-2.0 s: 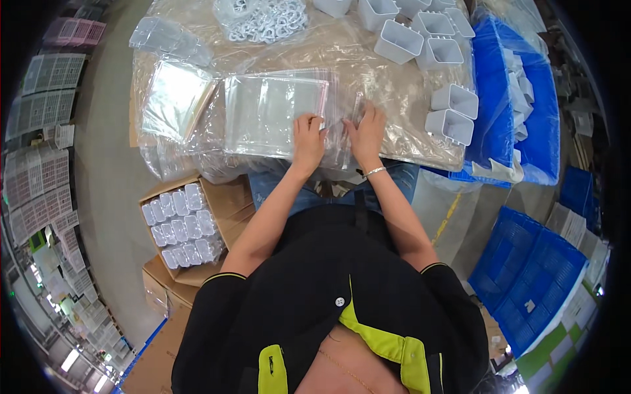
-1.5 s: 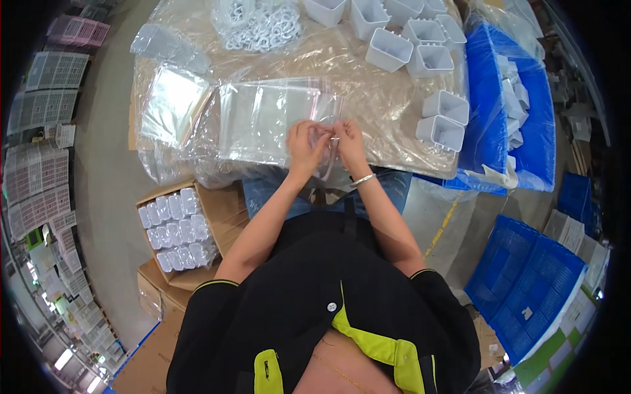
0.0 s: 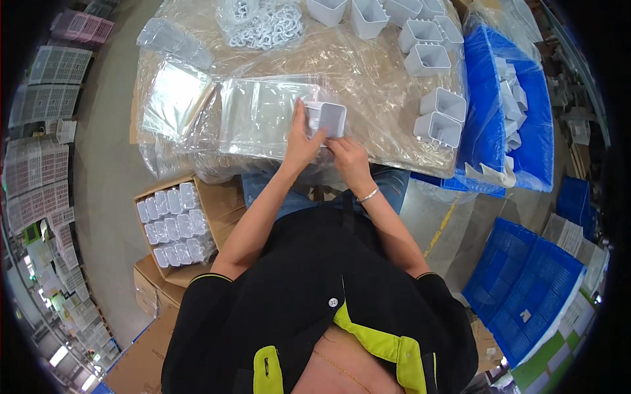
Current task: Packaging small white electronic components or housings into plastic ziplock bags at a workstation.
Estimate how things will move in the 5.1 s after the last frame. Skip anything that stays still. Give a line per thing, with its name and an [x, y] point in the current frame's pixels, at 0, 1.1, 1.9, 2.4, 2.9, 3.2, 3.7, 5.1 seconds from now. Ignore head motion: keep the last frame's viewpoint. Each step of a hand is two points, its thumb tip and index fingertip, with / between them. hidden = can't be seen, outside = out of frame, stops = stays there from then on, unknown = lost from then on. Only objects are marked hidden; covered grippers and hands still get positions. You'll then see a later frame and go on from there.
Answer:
white plastic container: [326, 119] [312, 122] [298, 106] [307, 103] [306, 109] [298, 108] [299, 99] outside
clear plastic bag: [281, 118] [284, 118] [305, 108] [315, 107] [308, 113] [304, 111] [299, 102] [116, 10]
left hand: [315, 127]/[303, 101] [301, 129]/[287, 108] [275, 106]/[273, 94] [309, 120]/[298, 86] [291, 110]/[289, 102] [287, 112]/[289, 106] [291, 104]/[291, 98] [338, 138]/[333, 128]
right hand: [330, 151]/[327, 143] [334, 110]/[338, 110] [340, 83]/[344, 82] [353, 88]/[355, 90] [324, 116]/[328, 107] [336, 109]/[344, 92] [308, 114]/[306, 96] outside

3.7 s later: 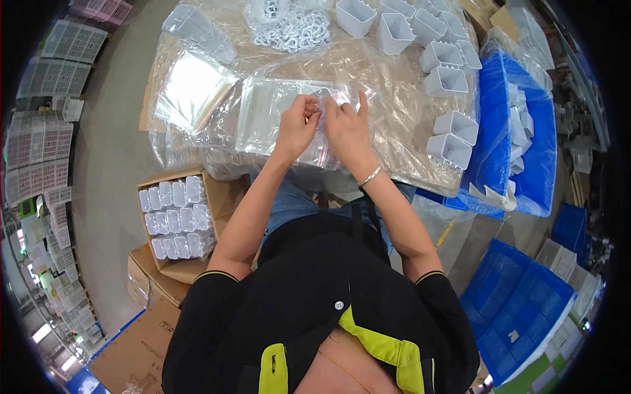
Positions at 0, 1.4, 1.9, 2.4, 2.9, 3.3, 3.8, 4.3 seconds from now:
white plastic container: [323, 106] outside [165, 2] [169, 9] stops
clear plastic bag: [323, 109] outside [166, 3] [171, 10] stops
clear plastic bag: hidden [297, 115] [297, 115] [297, 115] [299, 112] [307, 121] [344, 94] [360, 91]
left hand: [315, 110]/[315, 104] [353, 148]/[349, 138] [355, 147]/[350, 138] [355, 147]/[350, 131] [352, 142]/[352, 127] [357, 152]/[355, 127] [356, 144]/[347, 112] [370, 180]/[368, 145]
right hand: [330, 122]/[330, 104] outside [164, 9]/outside [167, 8]/[158, 0] [268, 5]/outside [344, 120]/[374, 108] [382, 107]/[365, 106] [399, 136]/[384, 133]

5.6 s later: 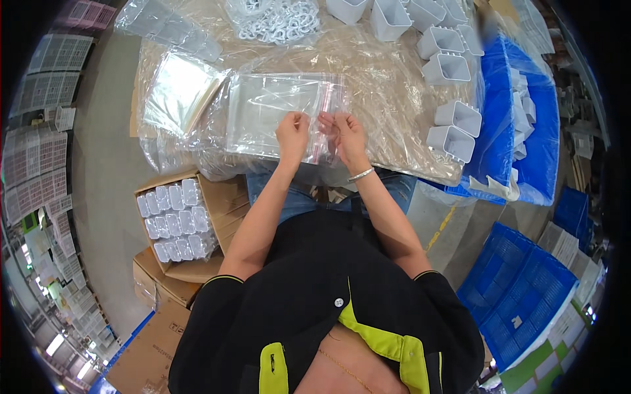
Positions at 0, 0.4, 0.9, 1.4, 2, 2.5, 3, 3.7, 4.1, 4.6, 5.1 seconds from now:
white plastic container: [347, 9] [347, 9] [346, 3] [378, 63] [352, 116] [329, 115] [315, 121] [330, 112] [344, 91] [350, 97] [325, 112]
clear plastic bag: [291, 114] [289, 117] [288, 117] [285, 114] [292, 114] [293, 115] [292, 115] [319, 110] [341, 95] [346, 100] [326, 111]
left hand: [308, 116]/[303, 117] [308, 121]/[307, 113] [319, 137]/[323, 130] [319, 135]/[327, 124] [322, 127]/[321, 102] [320, 121]/[316, 106] [302, 119]/[305, 113] [286, 108]/[292, 110] [314, 106]/[320, 103] [318, 109]/[321, 116] [293, 109]/[296, 126]
right hand: [338, 113]/[331, 116] [345, 117]/[343, 120] [354, 17]/[353, 9] [374, 81]/[375, 76] [360, 141]/[360, 137] [330, 152]/[331, 142] [340, 110]/[345, 110] [349, 91]/[355, 91] [367, 82]/[365, 84] [377, 84]/[373, 84] [369, 85]/[371, 83]

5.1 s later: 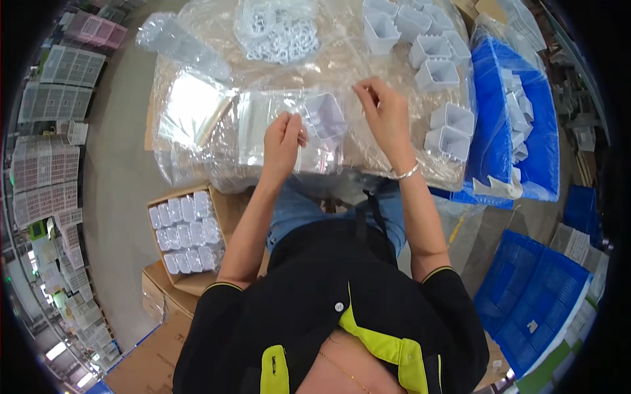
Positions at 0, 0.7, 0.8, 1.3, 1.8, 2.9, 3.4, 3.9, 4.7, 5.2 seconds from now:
white plastic container: [324, 115] [329, 119] [327, 118] [326, 122] [330, 85] [156, 1] [154, 12] [150, 13] [142, 14] [142, 14]
clear plastic bag: [326, 117] [328, 123] [327, 122] [326, 124] [329, 87] [156, 1] [154, 12] [150, 13] [142, 14] [142, 14]
clear plastic bag: hidden hidden hidden [277, 124] [277, 124] [277, 124] [277, 124] [277, 124] [292, 120] [295, 125]
left hand: [295, 114]/[298, 129] [314, 128]/[316, 118] [316, 129]/[319, 122] [316, 131]/[315, 128] [317, 133]/[311, 122] [332, 138]/[326, 129] [333, 142]/[326, 129] [327, 137]/[322, 127] [308, 119]/[305, 120] [307, 129]/[310, 128]
right hand: [360, 87]/[363, 85] [332, 136]/[326, 123] [334, 132]/[331, 122] [314, 150]/[317, 121] [325, 99]/[328, 78] [151, 16]/[156, 2] [149, 21]/[154, 11] [229, 33]/[229, 14] [328, 133]/[328, 121] [377, 38]/[380, 35]

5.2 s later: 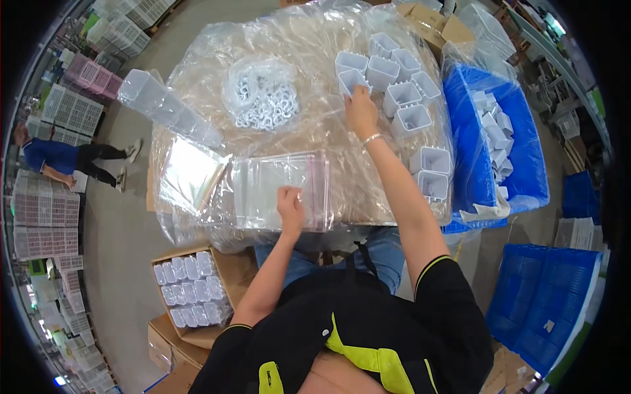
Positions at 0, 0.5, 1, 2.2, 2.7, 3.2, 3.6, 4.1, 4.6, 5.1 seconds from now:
white plastic container: [353, 84] [354, 114] [308, 163] [280, 192] [294, 188] [307, 184] [307, 181] [299, 176] [304, 175] [248, 129]
clear plastic bag: [284, 191] [282, 188] [286, 192] [270, 192] [284, 188] [304, 186] [305, 184] [299, 180] [303, 178] [246, 132]
left hand: [295, 193]/[298, 192] [304, 194]/[306, 185] [296, 197]/[297, 178] [282, 193]/[282, 181] [275, 192]/[274, 185] [278, 181]/[276, 171] [273, 183]/[272, 170] [297, 188]/[293, 172] [302, 185]/[297, 175] [319, 202]/[311, 192]
right hand: [349, 98]/[352, 94] [354, 124]/[355, 123] [333, 180]/[335, 175] [306, 184]/[309, 183] [306, 176]/[311, 173] [328, 156]/[329, 153] [352, 167]/[360, 154] [312, 184]/[308, 175] [303, 196]/[304, 179] [253, 150]/[235, 133]

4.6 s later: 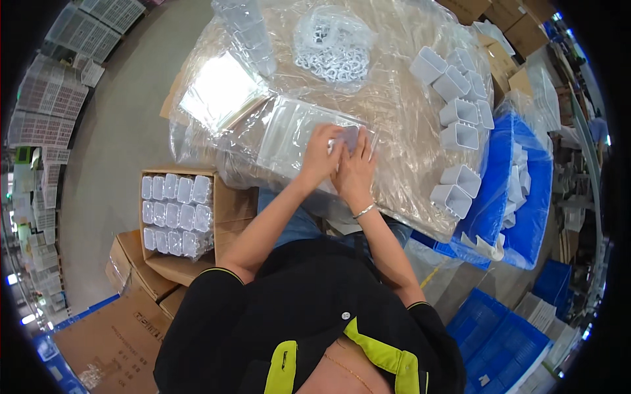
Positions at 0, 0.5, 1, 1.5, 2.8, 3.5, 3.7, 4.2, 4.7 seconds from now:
white plastic container: [347, 139] [310, 70] [293, 71] stops
white plastic container: [428, 65] [428, 65] [428, 65] [426, 86] [407, 136] [411, 131] [411, 132] [352, 152] [333, 146]
clear plastic bag: [346, 141] [308, 72] [293, 71] stops
clear plastic bag: [301, 138] [301, 138] [301, 138] [316, 143] [315, 142] [314, 147] [317, 143] [321, 145] [316, 138]
left hand: [343, 147]/[342, 136] [345, 171]/[341, 158] [345, 170]/[340, 159] [343, 172]/[336, 158] [313, 148]/[311, 149] [333, 160]/[334, 155] [339, 167]/[343, 155] [333, 161]/[337, 136] [330, 153]/[332, 136]
right hand: [338, 159]/[347, 143] [308, 93]/[298, 68] [385, 47]/[394, 44] [414, 102]/[417, 99] [324, 189]/[327, 171] [399, 131]/[407, 126] [396, 141]/[403, 138] [362, 173]/[367, 171] [335, 178]/[338, 169]

